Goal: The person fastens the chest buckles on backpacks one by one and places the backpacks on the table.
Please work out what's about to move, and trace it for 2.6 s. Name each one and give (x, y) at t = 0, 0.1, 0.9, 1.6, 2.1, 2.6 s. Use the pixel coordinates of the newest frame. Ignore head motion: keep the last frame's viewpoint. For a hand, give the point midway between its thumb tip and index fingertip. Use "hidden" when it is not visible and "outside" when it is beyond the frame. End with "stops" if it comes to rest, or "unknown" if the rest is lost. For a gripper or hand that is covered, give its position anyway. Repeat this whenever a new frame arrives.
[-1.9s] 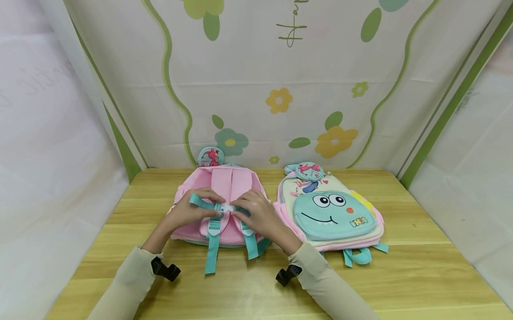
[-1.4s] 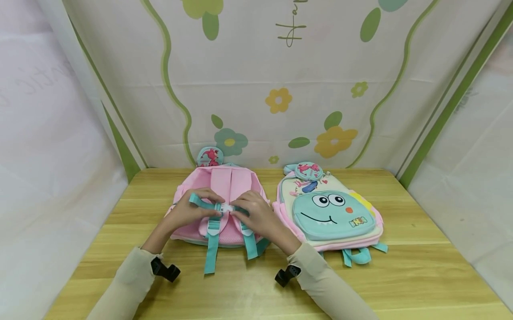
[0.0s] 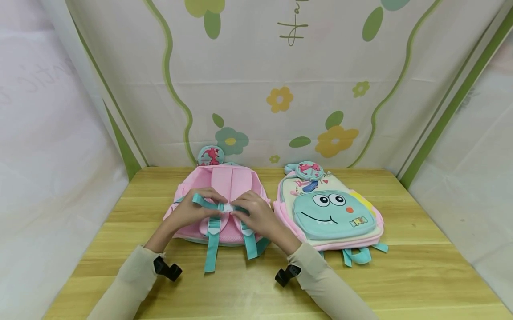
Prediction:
left hand: (224, 209) (223, 210) (216, 215) (215, 215) (209, 203) (218, 192)
right hand: (229, 211) (229, 211) (228, 217) (227, 217) (229, 212) (238, 195)

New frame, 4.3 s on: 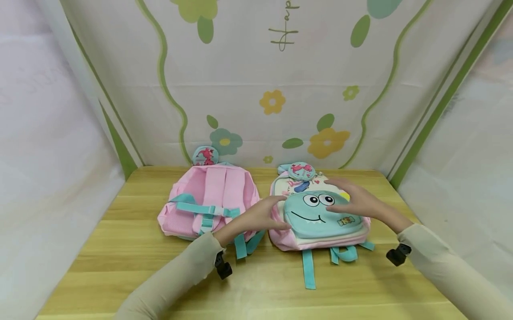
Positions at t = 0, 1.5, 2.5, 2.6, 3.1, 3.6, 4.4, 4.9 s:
pink backpack with cartoon dinosaur face: (317, 211) (317, 211) (317, 211) (317, 211) (317, 210) (317, 207) (318, 199) (319, 198)
left hand: (289, 213) (292, 223) (291, 225) (291, 225) (290, 225) (289, 225) (292, 221) (294, 219)
right hand: (327, 195) (355, 215) (355, 217) (355, 216) (357, 209) (356, 202) (354, 180) (350, 177)

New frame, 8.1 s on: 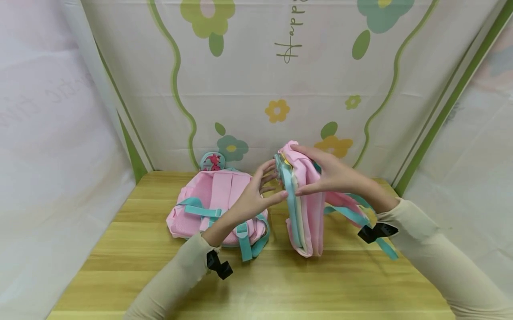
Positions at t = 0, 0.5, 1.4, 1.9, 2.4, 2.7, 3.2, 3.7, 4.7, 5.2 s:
pink backpack with cartoon dinosaur face: (304, 198) (296, 198) (290, 198) (287, 199) (284, 200) (281, 200) (278, 202) (277, 202) (291, 207) (299, 209)
left hand: (282, 177) (280, 166) (274, 164) (270, 165) (265, 165) (261, 167) (257, 168) (254, 172) (265, 192) (272, 201)
right hand: (294, 170) (282, 169) (282, 172) (287, 182) (291, 194) (294, 201) (298, 215) (300, 222) (321, 225) (331, 227)

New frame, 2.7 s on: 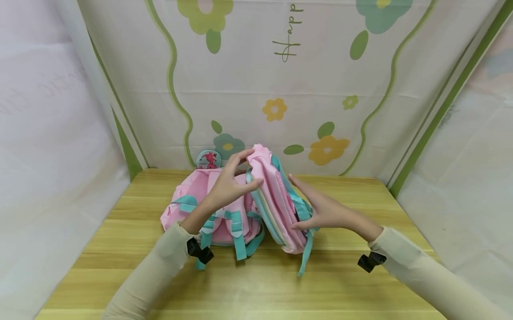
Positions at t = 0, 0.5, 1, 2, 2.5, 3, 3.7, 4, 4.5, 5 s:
pink backpack with cartoon dinosaur face: (277, 200) (274, 201) (273, 202) (287, 206) (295, 209) (302, 210) (306, 211) stops
left hand: (258, 166) (253, 167) (250, 171) (261, 192) (268, 201) (272, 208) (276, 213) stops
right hand: (290, 201) (294, 215) (295, 222) (317, 225) (326, 227) (334, 228) (339, 228) stops

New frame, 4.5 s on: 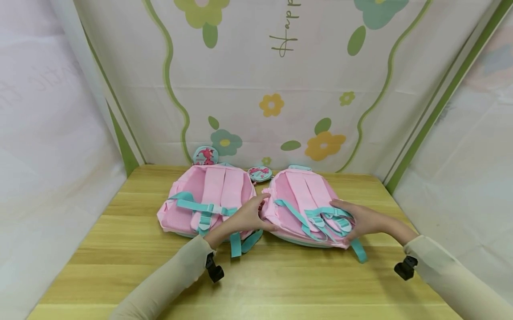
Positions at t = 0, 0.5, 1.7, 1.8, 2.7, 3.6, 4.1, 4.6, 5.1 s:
left hand: (274, 211) (275, 210) (277, 214) (277, 214) (280, 216) (304, 206) (317, 208) (319, 211) (321, 213)

